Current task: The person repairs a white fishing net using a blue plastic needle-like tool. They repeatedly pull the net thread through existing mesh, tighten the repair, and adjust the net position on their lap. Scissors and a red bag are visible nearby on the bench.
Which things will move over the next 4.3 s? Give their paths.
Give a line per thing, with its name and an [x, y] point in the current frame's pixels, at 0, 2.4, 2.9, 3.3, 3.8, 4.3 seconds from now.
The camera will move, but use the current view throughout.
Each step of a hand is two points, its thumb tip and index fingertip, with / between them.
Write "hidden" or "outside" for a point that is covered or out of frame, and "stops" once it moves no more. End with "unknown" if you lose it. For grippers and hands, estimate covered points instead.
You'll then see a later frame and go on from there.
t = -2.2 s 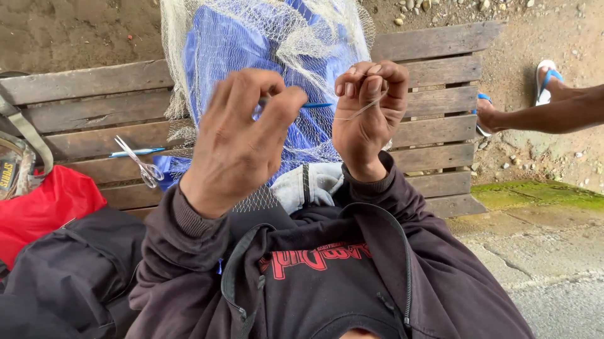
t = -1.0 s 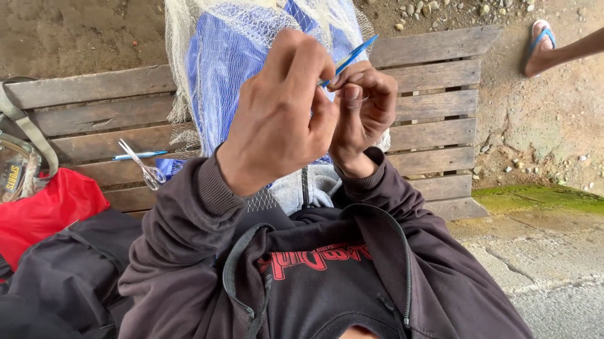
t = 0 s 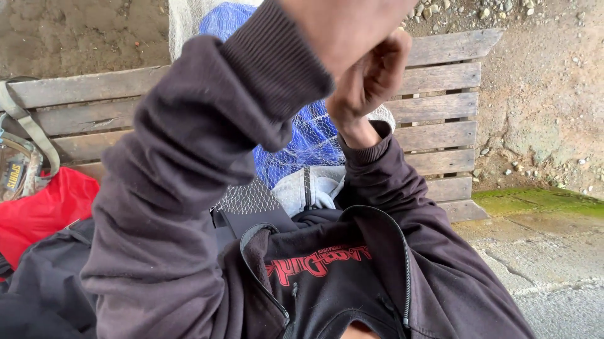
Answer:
blue plastic netting needle: hidden [349, 43] [336, 68] [326, 87] [315, 110] [214, 130]
white fishing net: [304, 132] [278, 124] [282, 132] [279, 146] [281, 25] [270, 67]
left hand: outside/[401, 5] [337, 54]/[364, 18] unknown
right hand: [376, 42]/[368, 49] [377, 41]/[375, 36] [354, 40]/[351, 37] [345, 39]/[344, 27] [344, 35]/[345, 33] [297, 59]/[308, 57]

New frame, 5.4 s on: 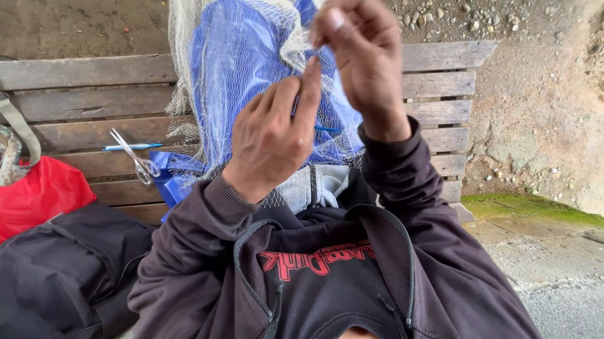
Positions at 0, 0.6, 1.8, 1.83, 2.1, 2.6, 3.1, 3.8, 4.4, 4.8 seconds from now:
blue plastic netting needle: [320, 128] [325, 76] [289, 112] [289, 113] [291, 122] [294, 144] [292, 123] [281, 101] [276, 120] [288, 123]
white fishing net: [269, 58] [257, 66] [264, 52] [264, 51] [264, 52] [265, 52] [270, 60] [263, 56] [264, 58] [270, 62]
left hand: [305, 92]/[317, 62] [340, 29]/[360, 32] [327, 83]/[330, 72] [326, 84]/[330, 73] [326, 89]/[328, 83] [314, 111]/[319, 95] [313, 115]/[327, 110] [322, 77]/[332, 69] [320, 93]/[319, 97] [321, 108]/[319, 110]
right hand: [332, 17]/[327, 21] [440, 28]/[437, 16] [367, 42]/[363, 40] [365, 42]/[362, 41] [359, 47]/[356, 45] [369, 50]/[367, 47] [364, 58]/[356, 56] [357, 65]/[355, 60] [359, 76]/[356, 74] [353, 73]/[354, 73]

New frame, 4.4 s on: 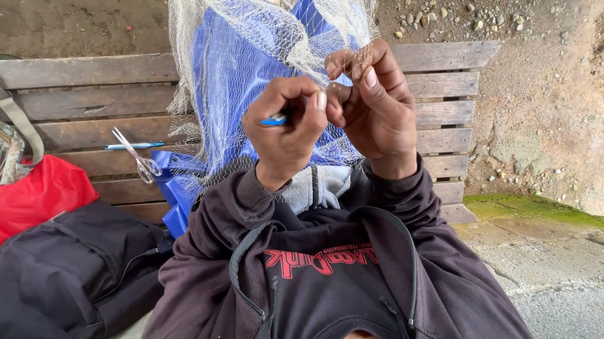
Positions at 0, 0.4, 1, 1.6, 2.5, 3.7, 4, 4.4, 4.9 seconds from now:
blue plastic netting needle: [279, 120] [291, 123] [293, 125] [312, 90] [291, 97] [253, 99] [251, 99] [257, 99] [261, 96]
white fishing net: [269, 58] [274, 63] [270, 68] [268, 69] [272, 62] [279, 61] [281, 61] [281, 58] [278, 54]
left hand: [324, 93]/[322, 98] [324, 109]/[323, 111] [328, 105]/[327, 109] [351, 77]/[356, 76] [325, 91]/[321, 88] [283, 90]/[279, 87] [281, 90]/[277, 87] [289, 87]/[285, 86] [290, 89]/[286, 89]
right hand: [363, 78]/[361, 75] [358, 74]/[359, 74] [337, 95]/[352, 59] [368, 90]/[391, 62] [337, 85]/[360, 61] [334, 65]/[322, 72] [337, 71]/[327, 82] [340, 64]/[328, 75] [348, 60]/[334, 72]

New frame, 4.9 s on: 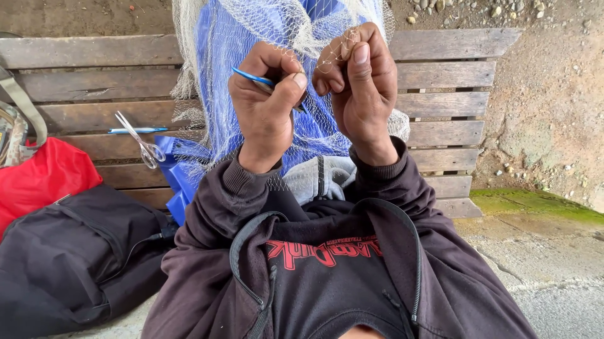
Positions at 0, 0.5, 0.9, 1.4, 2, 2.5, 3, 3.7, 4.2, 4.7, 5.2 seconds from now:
blue plastic netting needle: [268, 84] [265, 84] [272, 89] [296, 93] [281, 127] [196, 80] [341, 40] [396, 34] [425, 213] [338, 138] [353, 166]
white fishing net: [288, 40] [289, 40] [299, 46] [304, 42] [309, 64] [310, 63] [342, 15] [307, 123] [300, 59] [302, 52] [310, 57]
left hand: [299, 77]/[295, 77] [296, 82]/[292, 80] [300, 82]/[296, 70] [315, 78]/[332, 80] [268, 127]/[282, 121] [200, 96]/[207, 78] [356, 16]/[361, 28] [429, 27]/[450, 22] [414, 188]/[434, 177] [338, 120]/[343, 95] [356, 147]/[367, 117]
right hand: [362, 47]/[346, 60] [361, 50]/[348, 65] [366, 48]/[350, 61] [374, 46]/[357, 53] [427, 17]/[413, 24] [411, 32]/[396, 43] [400, 41]/[384, 45] [388, 74]/[400, 33] [369, 41]/[383, 33] [351, 74]/[364, 67] [364, 90]/[372, 89]

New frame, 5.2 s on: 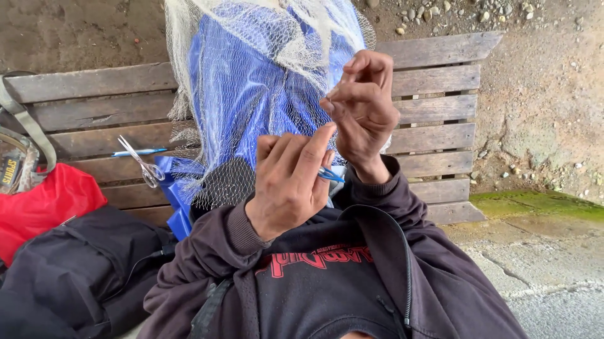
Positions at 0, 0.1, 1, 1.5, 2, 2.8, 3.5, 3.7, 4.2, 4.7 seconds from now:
blue plastic netting needle: [323, 172] [323, 175] [364, 210] [370, 211] [327, 187] [129, 91] [314, 84] [313, 90] [349, 96] [341, 82]
white fishing net: [272, 73] [269, 75] [263, 81] [266, 82] [268, 76] [281, 72] [293, 40] [290, 45] [289, 46] [249, 46]
left hand: [325, 154]/[331, 125] [326, 156]/[331, 127] [356, 180]/[371, 164] [362, 183]/[378, 170] [335, 176]/[354, 160] [40, 124]/[97, 111] [320, 65]/[335, 69] [321, 75]/[336, 70] [354, 96]/[338, 70] [365, 72]/[371, 57]
right hand: [326, 100]/[333, 98] [322, 105]/[326, 106] [369, 107]/[369, 102] [373, 100]/[383, 92] [412, 89]/[407, 87] [381, 85]/[375, 88] [373, 99]/[369, 99] [371, 99]/[367, 100] [365, 105]/[362, 102] [367, 105]/[353, 96]

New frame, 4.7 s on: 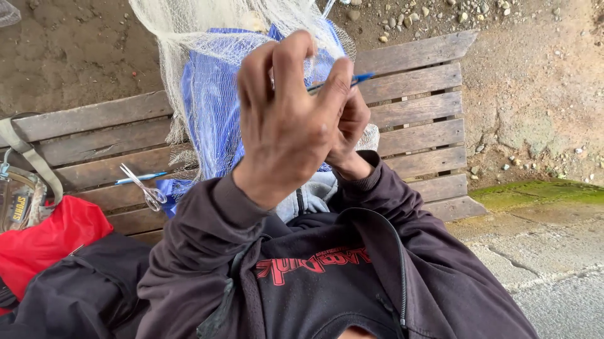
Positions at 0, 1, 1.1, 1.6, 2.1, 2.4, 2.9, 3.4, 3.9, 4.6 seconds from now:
blue plastic netting needle: [313, 89] [226, 108] [245, 113] [226, 183] [284, 186] [295, 185] [296, 186] [300, 213] [209, 124] [282, 104]
white fishing net: [226, 66] [243, 73] [240, 75] [242, 81] [237, 90] [238, 93] [241, 93] [247, 91] [255, 86] [254, 63]
left hand: [334, 78]/[337, 65] [299, 125]/[295, 122] [321, 167]/[310, 145] [254, 204]/[275, 170] [270, 163]/[292, 138] [282, 167]/[306, 144] [294, 172]/[310, 151] [291, 190]/[321, 166] [234, 125]/[223, 99] [284, 94]/[289, 100]
right hand: [338, 108]/[328, 102] [302, 80]/[301, 80] [302, 82]/[302, 82] [293, 80]/[292, 81] [296, 75]/[296, 75] [289, 93]/[288, 95] [297, 97]/[294, 99] [337, 88]/[331, 84] [325, 98]/[321, 100] [326, 112]/[324, 112]

